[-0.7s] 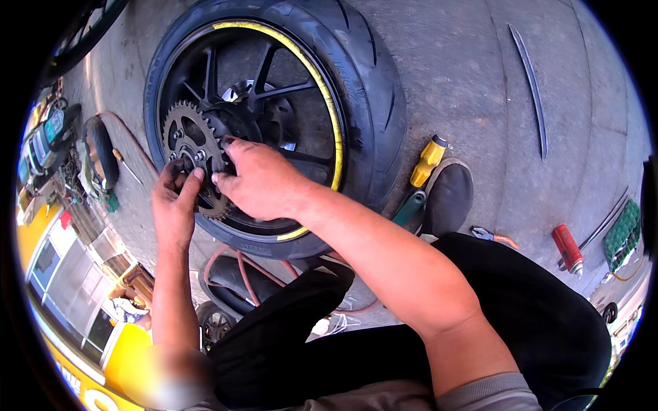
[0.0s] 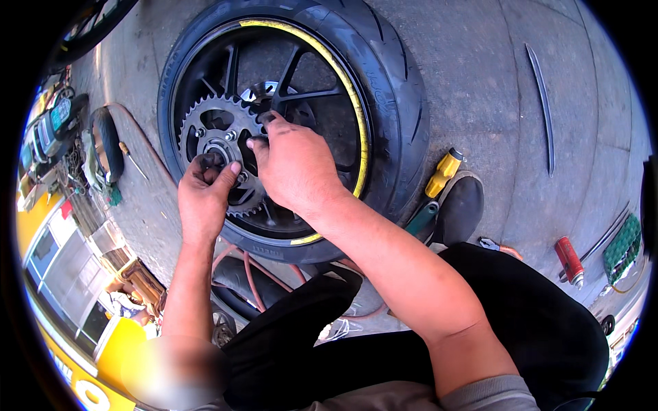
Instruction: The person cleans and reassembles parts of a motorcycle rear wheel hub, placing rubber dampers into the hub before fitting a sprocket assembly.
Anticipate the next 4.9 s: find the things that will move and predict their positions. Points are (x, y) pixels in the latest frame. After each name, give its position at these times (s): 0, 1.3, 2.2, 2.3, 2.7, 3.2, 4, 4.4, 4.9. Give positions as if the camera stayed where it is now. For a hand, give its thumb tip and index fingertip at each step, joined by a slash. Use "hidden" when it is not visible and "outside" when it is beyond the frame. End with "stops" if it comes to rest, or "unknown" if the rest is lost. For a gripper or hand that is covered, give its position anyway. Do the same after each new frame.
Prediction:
toothed metal sprocket with carrier hub: (222, 154) (228, 152) (227, 149) (227, 150) (229, 144) (237, 130) (232, 136) stops
left hand: (234, 163)/(224, 161) (201, 167)/(207, 165) (226, 170)/(185, 142) (237, 179)/(189, 145) (241, 174)/(191, 133) (220, 221)/(205, 213) (232, 219)/(217, 213) stops
right hand: (258, 141)/(272, 126) (247, 119)/(276, 93) (274, 167)/(213, 117) (279, 174)/(214, 125) (283, 168)/(217, 112) (283, 162)/(223, 106) (256, 149)/(198, 120) (256, 145)/(200, 121) (251, 141)/(198, 124)

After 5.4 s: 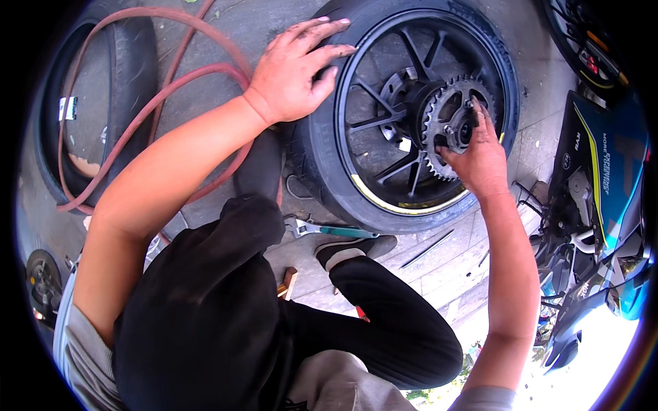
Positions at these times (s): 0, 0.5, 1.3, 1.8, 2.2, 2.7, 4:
toothed metal sprocket with carrier hub: (459, 127) (458, 128) (501, 181) (438, 239) (442, 235) (431, 214) (401, 197)
small cylindrical metal spacer: hidden hidden (456, 128) (455, 129) (461, 112) (429, 203) (408, 186)
left hand: (328, 68)/(351, 50) (326, 68)/(350, 49) (323, 67)/(350, 46) (443, 131)/(457, 113) (452, 118)/(459, 99) (410, 207)/(417, 179) (375, 201)/(404, 184)
right hand: (446, 148)/(476, 96) (449, 146)/(476, 100) (483, 194)/(504, 161) (439, 246)/(440, 224) (449, 241)/(442, 220) (454, 230)/(435, 181) (438, 207)/(399, 164)

